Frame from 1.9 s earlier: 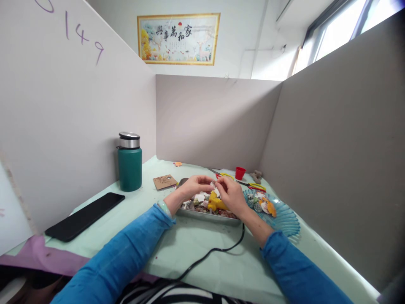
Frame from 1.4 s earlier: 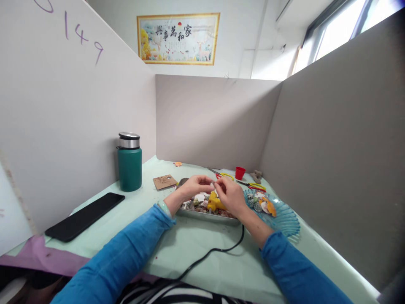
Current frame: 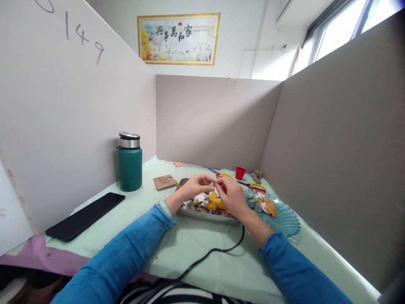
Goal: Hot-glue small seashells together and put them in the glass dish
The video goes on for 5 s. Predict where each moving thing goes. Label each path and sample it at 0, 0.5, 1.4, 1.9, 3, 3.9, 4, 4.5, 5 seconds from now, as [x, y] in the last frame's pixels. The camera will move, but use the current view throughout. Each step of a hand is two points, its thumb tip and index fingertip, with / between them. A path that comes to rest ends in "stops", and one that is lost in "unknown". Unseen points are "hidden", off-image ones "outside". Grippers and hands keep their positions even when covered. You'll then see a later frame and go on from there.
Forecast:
left hand: [216, 189]/[215, 184] [215, 189]/[215, 183] [216, 189]/[215, 184] [212, 182]/[213, 175] [214, 183]/[211, 181] [211, 182]/[208, 183] [209, 182]/[208, 184] [210, 184]/[211, 186] [210, 185]/[213, 186]

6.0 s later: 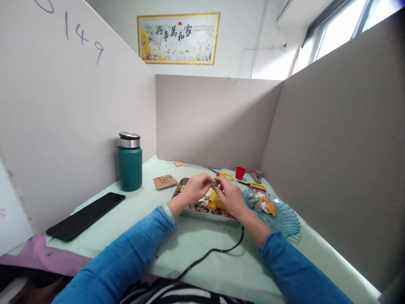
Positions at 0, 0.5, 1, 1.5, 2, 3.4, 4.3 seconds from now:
left hand: [210, 184]/[212, 184] [212, 182]/[213, 182] [214, 186]/[212, 179] [214, 184]/[213, 176] [214, 184]/[214, 176] [215, 187]/[216, 180] [215, 181]/[214, 188]

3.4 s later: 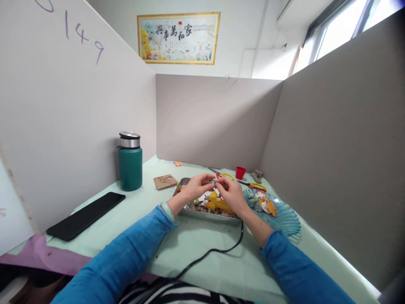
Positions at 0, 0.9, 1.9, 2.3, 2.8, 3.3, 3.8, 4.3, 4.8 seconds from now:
small glued seashell cluster: [215, 182] [215, 183] [214, 182] [213, 182] [212, 182] [213, 181] [212, 181] [203, 172] [196, 172]
yellow hot glue gun: [218, 204] [218, 204] [218, 204] [218, 204] [218, 204] [218, 204] [218, 204] [217, 203] [218, 196]
left hand: [215, 187]/[216, 179] [215, 181]/[214, 188] [215, 183]/[216, 182] [214, 182]/[216, 180] [214, 182]/[215, 181] [215, 183]/[217, 180] [214, 182]/[217, 180] [206, 173]/[206, 171] [197, 172]/[197, 170]
right hand: [217, 184]/[216, 186] [219, 184]/[217, 184] [219, 184]/[218, 186] [217, 185]/[218, 186] [215, 186]/[216, 187] [215, 185]/[216, 188] [215, 186]/[216, 190] [214, 197]/[220, 190] [219, 201]/[218, 198]

